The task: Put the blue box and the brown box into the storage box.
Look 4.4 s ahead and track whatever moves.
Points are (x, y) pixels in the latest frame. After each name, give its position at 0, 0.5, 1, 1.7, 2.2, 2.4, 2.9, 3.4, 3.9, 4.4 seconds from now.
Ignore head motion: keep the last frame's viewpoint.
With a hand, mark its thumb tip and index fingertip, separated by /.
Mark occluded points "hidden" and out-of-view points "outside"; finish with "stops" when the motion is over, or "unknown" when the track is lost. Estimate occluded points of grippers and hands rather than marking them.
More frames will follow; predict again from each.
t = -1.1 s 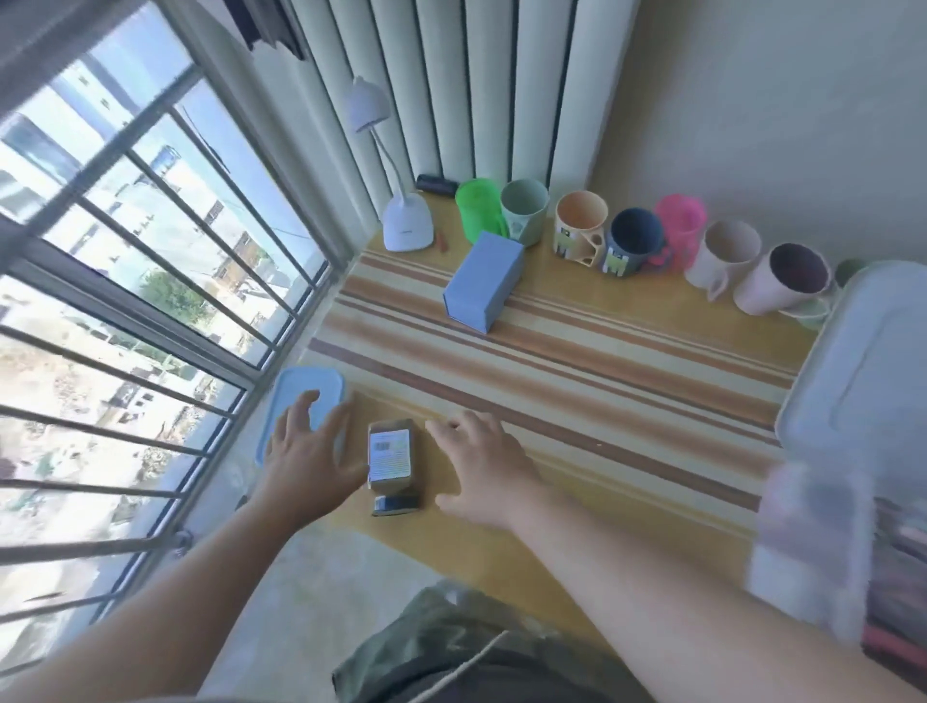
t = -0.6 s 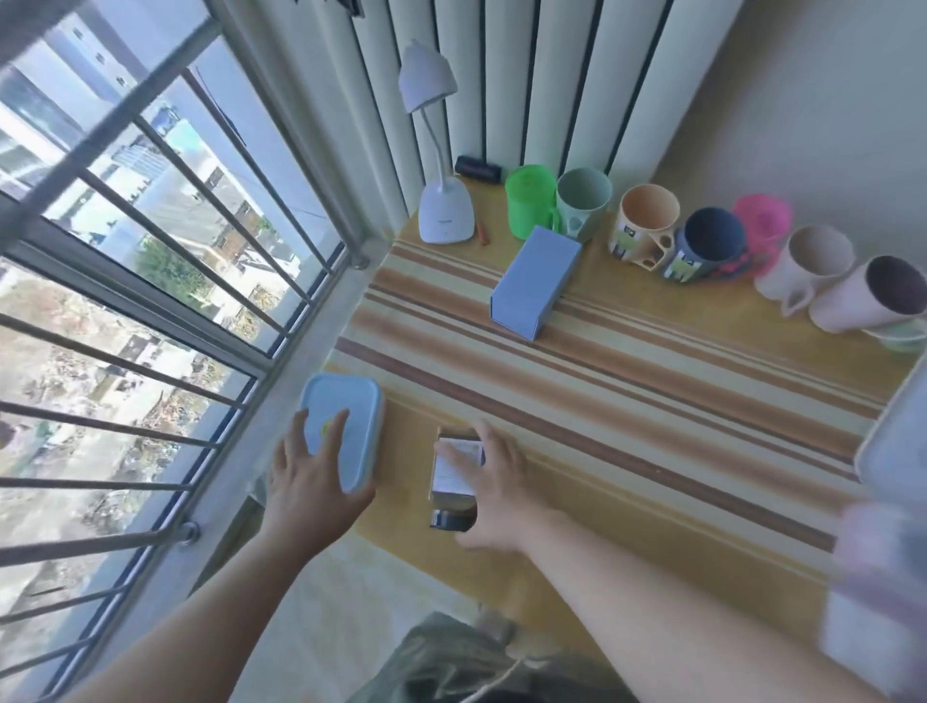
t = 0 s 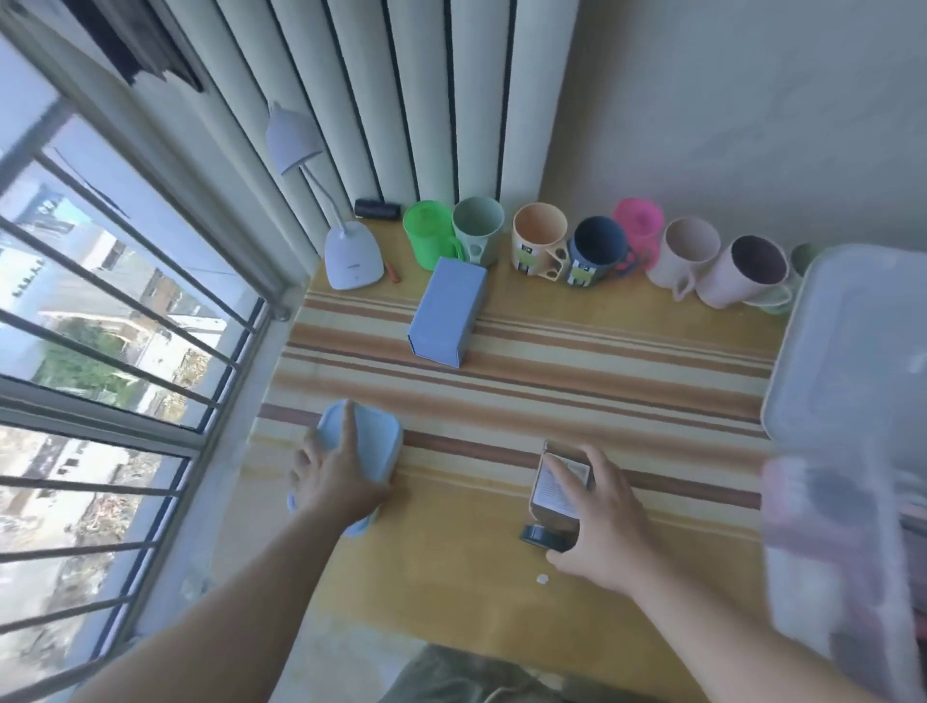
plain blue rectangular box: (448, 312) (458, 300) (534, 506) (727, 457) outside outside outside outside outside outside
brown box with white label and black cap: (558, 497) (620, 514) (595, 566) outside (904, 603) (920, 607) stops
left hand: (392, 485)/(343, 401) (473, 351)/(454, 284) (516, 581)/(531, 491) (702, 531)/(719, 410) outside outside outside outside outside (782, 501)/(768, 426)
right hand: (542, 556)/(547, 452) (585, 568)/(622, 469) (642, 588)/(611, 527) outside (920, 658)/(905, 553) outside outside outside outside outside/(906, 473)

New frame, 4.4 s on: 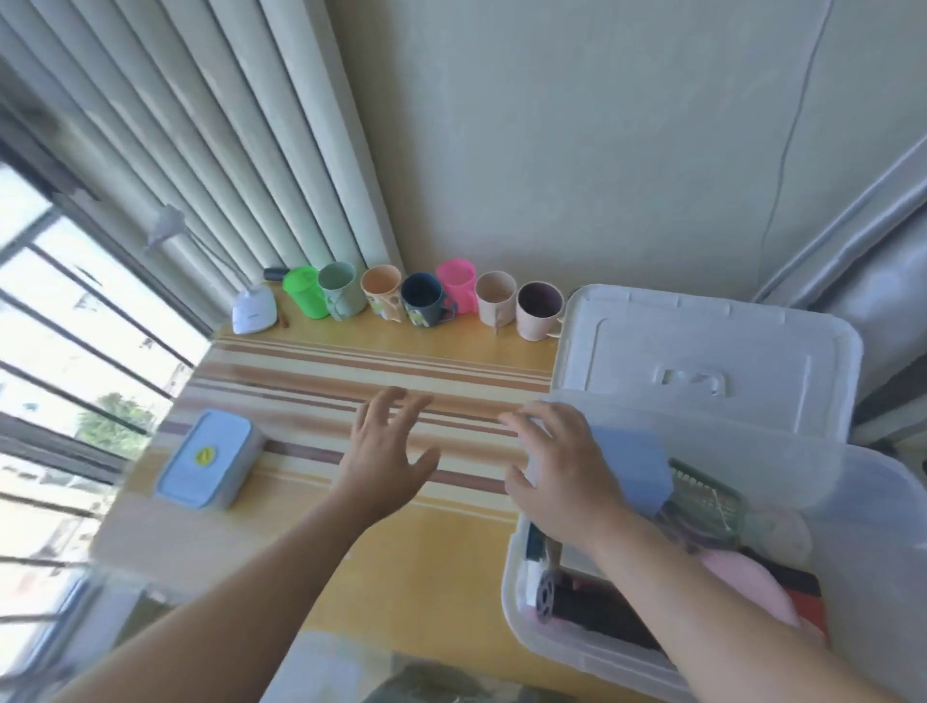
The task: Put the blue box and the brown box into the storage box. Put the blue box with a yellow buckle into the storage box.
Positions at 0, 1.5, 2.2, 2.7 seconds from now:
blue-lidded box with yellow buckle: (210, 458) (333, 474) (812, 508) (758, 515)
left hand: (434, 451)/(427, 398) (285, 509)/(306, 424) (761, 554)/(791, 460) (693, 546)/(738, 486)
right hand: (514, 468)/(507, 425) (349, 514)/(335, 424) (850, 602)/(841, 481) (835, 581)/(783, 487)

